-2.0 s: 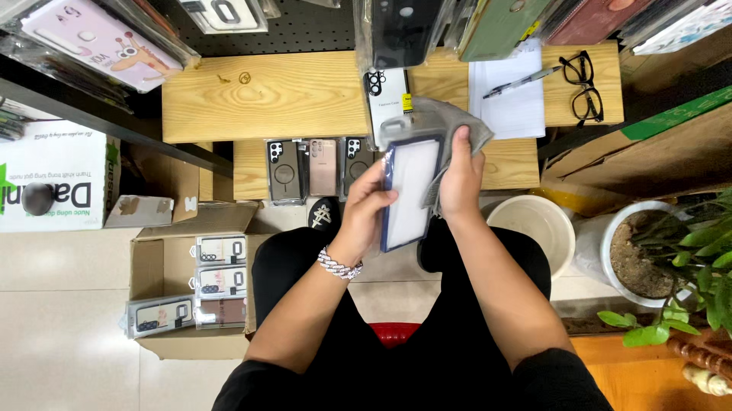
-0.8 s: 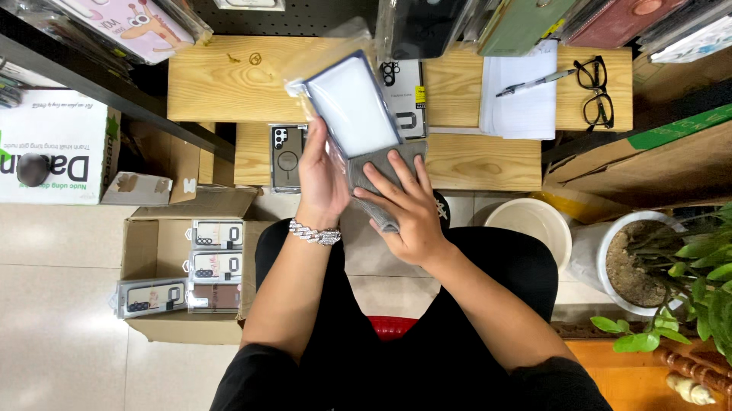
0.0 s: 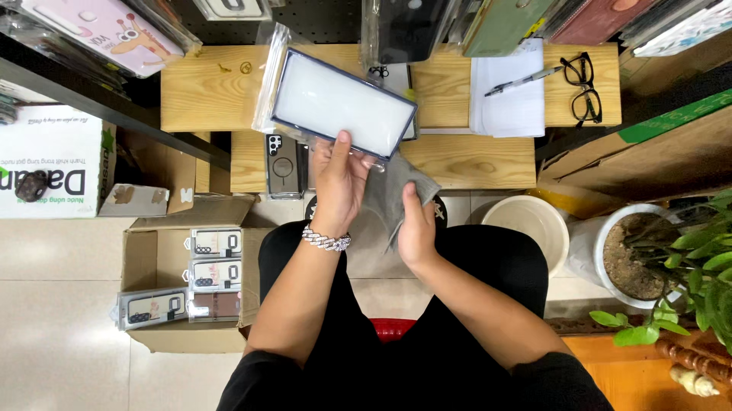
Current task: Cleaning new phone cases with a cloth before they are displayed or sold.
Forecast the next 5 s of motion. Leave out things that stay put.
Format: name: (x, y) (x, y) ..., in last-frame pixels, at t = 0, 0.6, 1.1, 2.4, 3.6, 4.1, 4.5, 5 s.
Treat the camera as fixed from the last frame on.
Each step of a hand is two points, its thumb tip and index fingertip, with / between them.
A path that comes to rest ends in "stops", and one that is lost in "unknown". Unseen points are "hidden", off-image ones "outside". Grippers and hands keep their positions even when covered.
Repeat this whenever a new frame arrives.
gray cleaning cloth: (400, 190) (452, 143) (426, 156) (459, 148) (497, 128) (494, 131) (493, 133) (499, 130)
blue phone case in clear bag: (342, 105) (410, 149) (351, 122) (432, 192) (393, 100) (386, 92) (391, 95) (394, 97)
left hand: (343, 131)/(345, 119) (412, 174)/(410, 176) (349, 150)/(353, 137) (422, 202)/(427, 174) (382, 103)/(374, 73) (388, 145)/(377, 86) (391, 144)/(379, 93) (402, 153)/(383, 96)
right hand: (407, 179)/(408, 171) (451, 145)/(447, 127) (433, 140)/(427, 149) (459, 167)/(452, 120) (549, 110)/(519, 100) (547, 113)/(520, 103) (547, 114)/(515, 103) (551, 105)/(523, 108)

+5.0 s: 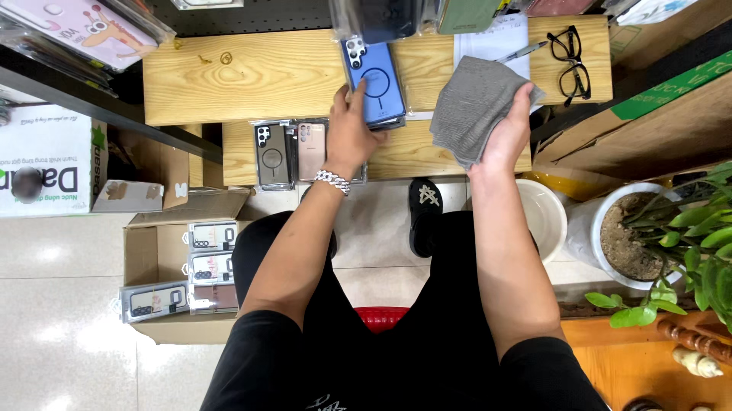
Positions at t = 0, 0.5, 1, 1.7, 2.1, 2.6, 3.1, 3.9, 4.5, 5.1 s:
gray cleaning cloth: (476, 107) (483, 108) (475, 106) (474, 106) (471, 114) (470, 100) (490, 107) (472, 97) (385, 111) (355, 174)
smoky black phone case in clear bag: (348, 155) (348, 155) (348, 155) (348, 155) (340, 157) (363, 162) (424, 270) (360, 84) (338, 158) (294, 107)
left hand: (385, 138)/(363, 79) (380, 127)/(346, 95) (343, 175)/(340, 196) (355, 184)/(352, 184) (350, 177)/(346, 185) (375, 183)/(372, 182) (401, 254)/(388, 223) (389, 171)/(378, 113) (349, 142)/(384, 124) (306, 121)/(321, 97)
right hand: (525, 77)/(500, 83) (531, 77)/(508, 81) (526, 81)/(502, 78) (509, 63)/(489, 72) (507, 75)/(493, 80) (509, 55)/(491, 68) (535, 64)/(500, 70) (483, 103)/(479, 89) (357, 166)/(359, 113) (330, 220)/(317, 183)

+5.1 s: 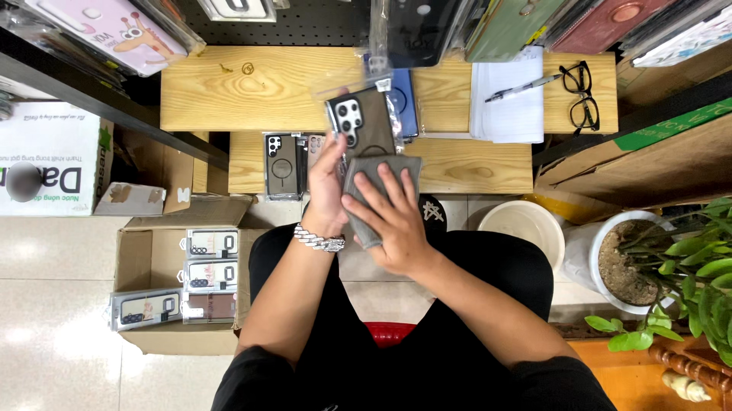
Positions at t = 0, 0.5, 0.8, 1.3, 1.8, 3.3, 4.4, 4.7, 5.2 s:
gray cleaning cloth: (381, 192) (432, 168) (438, 142) (404, 173) (444, 142) (397, 191) (414, 158) (437, 156) (427, 162)
smoky black phone case in clear bag: (366, 135) (361, 145) (403, 169) (361, 150) (388, 167) (312, 128) (349, 130) (367, 140) (359, 134)
left hand: (333, 137)/(349, 114) (343, 124)/(337, 96) (396, 159)/(398, 128) (331, 130)/(330, 103) (368, 143)/(378, 125) (276, 122)/(289, 105) (364, 145)/(350, 138) (376, 161)/(366, 148) (367, 153)/(355, 139)
right hand: (353, 236)/(343, 199) (458, 149)/(447, 158) (444, 132)/(442, 111) (403, 169)/(396, 147) (442, 183)/(432, 128) (413, 179)/(407, 182) (406, 170)/(410, 141) (434, 148)/(431, 136) (422, 151)/(413, 153)

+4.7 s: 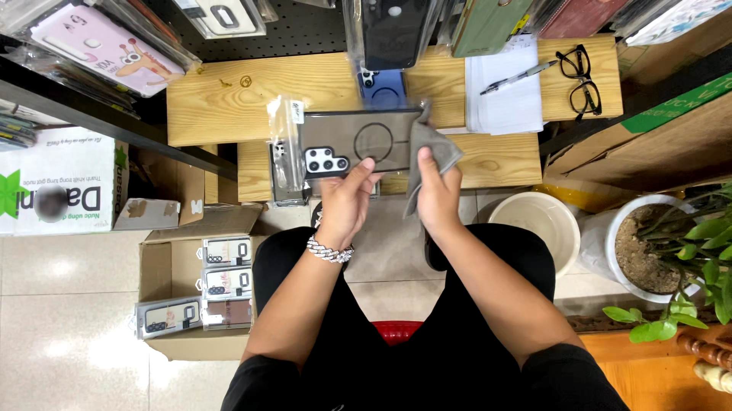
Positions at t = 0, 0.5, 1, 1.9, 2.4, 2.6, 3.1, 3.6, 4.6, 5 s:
gray cleaning cloth: (429, 153) (422, 160) (418, 134) (435, 138) (417, 150) (414, 162) (417, 144) (444, 141) (396, 162) (440, 147)
smoky black phone case in clear bag: (360, 143) (352, 137) (381, 148) (369, 144) (371, 145) (351, 142) (388, 180) (378, 183) (375, 195) (381, 185)
left hand: (370, 162)/(359, 150) (361, 155)/(347, 142) (392, 170)/(398, 163) (371, 163)/(363, 140) (380, 169)/(374, 154) (353, 158)/(337, 132) (391, 187)/(389, 125) (383, 169)/(387, 136) (388, 188)/(398, 173) (384, 172)/(384, 132)
right hand: (425, 146)/(423, 133) (415, 149)/(407, 152) (419, 158)/(405, 122) (440, 149)/(431, 144) (404, 146)/(397, 141) (395, 152)/(400, 158) (414, 168)/(406, 128) (458, 136)/(445, 139) (385, 185)/(376, 153) (456, 141)/(445, 142)

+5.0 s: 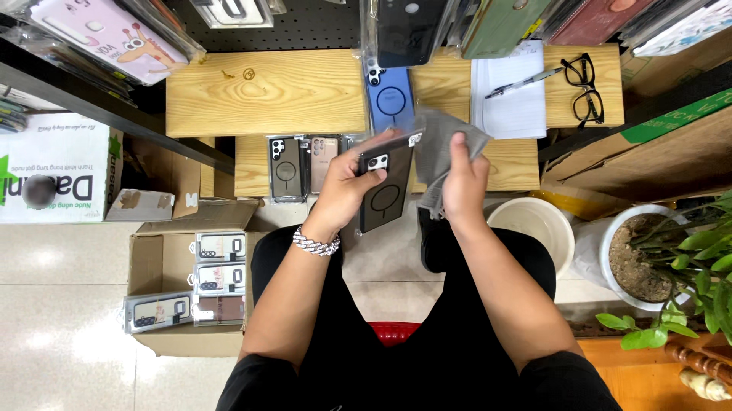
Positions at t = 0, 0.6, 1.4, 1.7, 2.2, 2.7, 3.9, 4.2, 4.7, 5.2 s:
gray cleaning cloth: (444, 148) (399, 147) (447, 145) (409, 141) (379, 171) (420, 175) (409, 139) (387, 169) (363, 203) (462, 146)
smoky black phone case in clear bag: (385, 185) (383, 205) (383, 195) (386, 196) (343, 168) (342, 160) (396, 207) (389, 130) (331, 123) (380, 152)
left hand: (389, 171)/(391, 131) (388, 191)/(395, 154) (374, 161)/(374, 124) (379, 161)/(380, 126) (309, 132)/(307, 100) (299, 119)/(307, 91) (383, 167)/(402, 137) (344, 157)/(375, 133) (296, 134)/(293, 101) (365, 154)/(355, 115)
right hand: (460, 143)/(449, 144) (398, 186)/(381, 152) (465, 154)/(459, 152) (404, 170)/(411, 130) (379, 194)/(373, 162) (440, 167)/(424, 176) (399, 181)/(393, 130) (376, 213)/(363, 168) (356, 248)/(336, 217) (468, 187)/(458, 110)

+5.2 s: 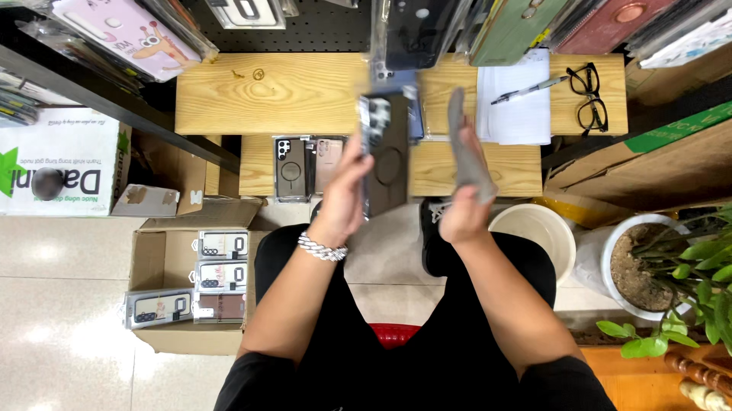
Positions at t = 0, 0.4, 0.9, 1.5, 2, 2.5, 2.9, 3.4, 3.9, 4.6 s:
gray cleaning cloth: (468, 148) (413, 145) (364, 197) (428, 180) (411, 186) (447, 162) (477, 139) (418, 181) (474, 138) (442, 156)
smoky black phone case in clear bag: (385, 154) (387, 202) (337, 120) (354, 122) (342, 137) (368, 149) (373, 150) (332, 138) (407, 172) (379, 154)
left hand: (371, 155)/(362, 117) (378, 171)/(394, 144) (316, 139)/(318, 111) (374, 163)/(367, 143) (378, 159)/(367, 141) (400, 177)/(389, 156) (399, 183)/(392, 167) (372, 159)/(362, 141) (426, 191)/(424, 179) (399, 179)/(400, 166)
right hand: (473, 189)/(464, 114) (385, 196)/(377, 148) (352, 241)/(334, 207) (459, 165)/(432, 148) (416, 179)/(413, 173) (465, 156)/(449, 123) (512, 128)/(482, 101) (400, 167)/(401, 156) (487, 127)/(488, 119) (436, 142)/(422, 149)

